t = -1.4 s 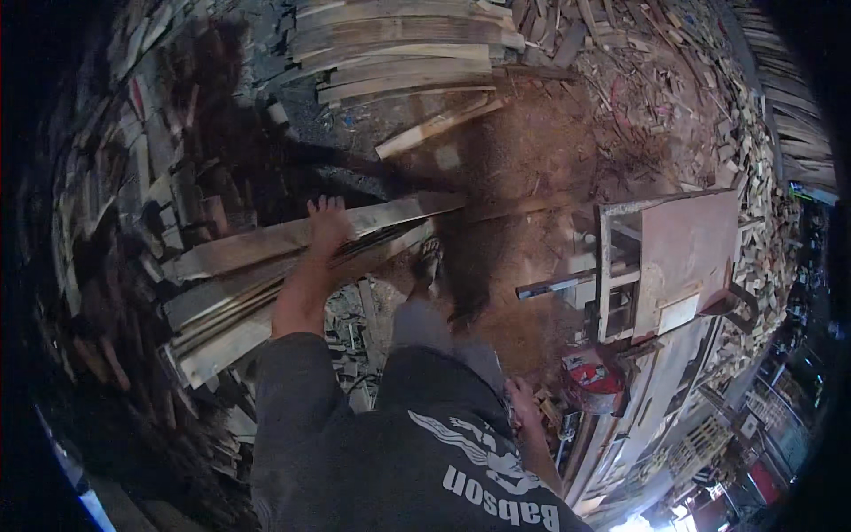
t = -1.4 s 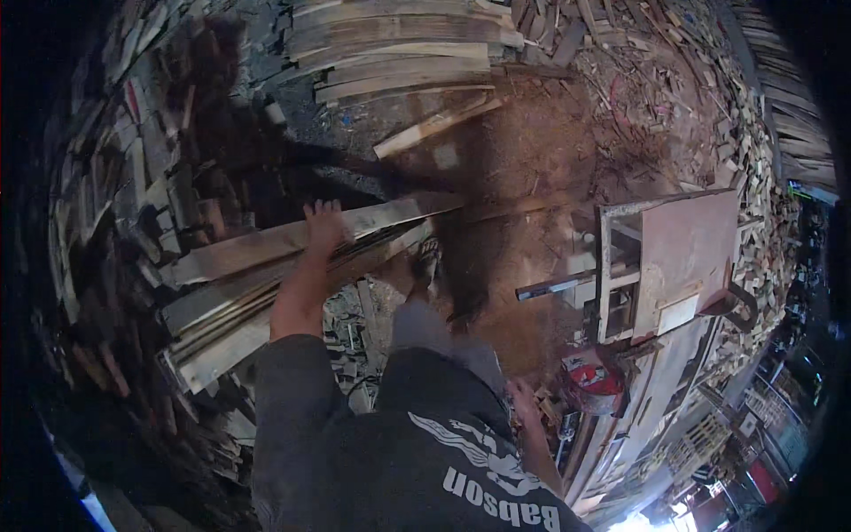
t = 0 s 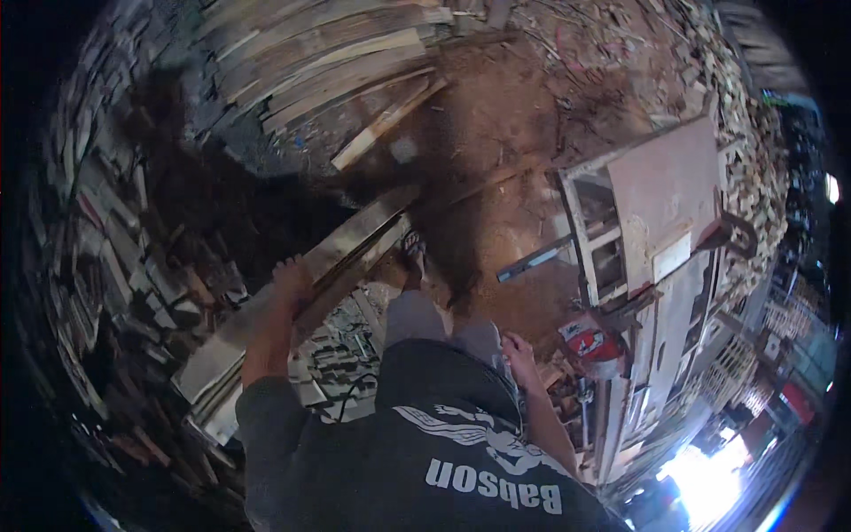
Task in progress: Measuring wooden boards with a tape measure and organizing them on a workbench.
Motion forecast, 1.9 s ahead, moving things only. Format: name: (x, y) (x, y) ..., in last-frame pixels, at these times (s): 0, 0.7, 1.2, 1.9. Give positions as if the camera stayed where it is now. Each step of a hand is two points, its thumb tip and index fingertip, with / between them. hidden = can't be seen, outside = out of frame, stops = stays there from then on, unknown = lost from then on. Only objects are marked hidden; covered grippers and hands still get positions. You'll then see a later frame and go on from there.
pair of long pale wooden boards: (300, 277) (364, 263) (453, 356) (459, 383)
left hand: (314, 284)/(299, 260) (355, 266)/(381, 269) (435, 397)/(464, 368) (470, 434)/(461, 420)
right hand: (505, 340)/(504, 335) (484, 325)/(488, 315) (515, 349)/(513, 327) (528, 399)/(524, 382)

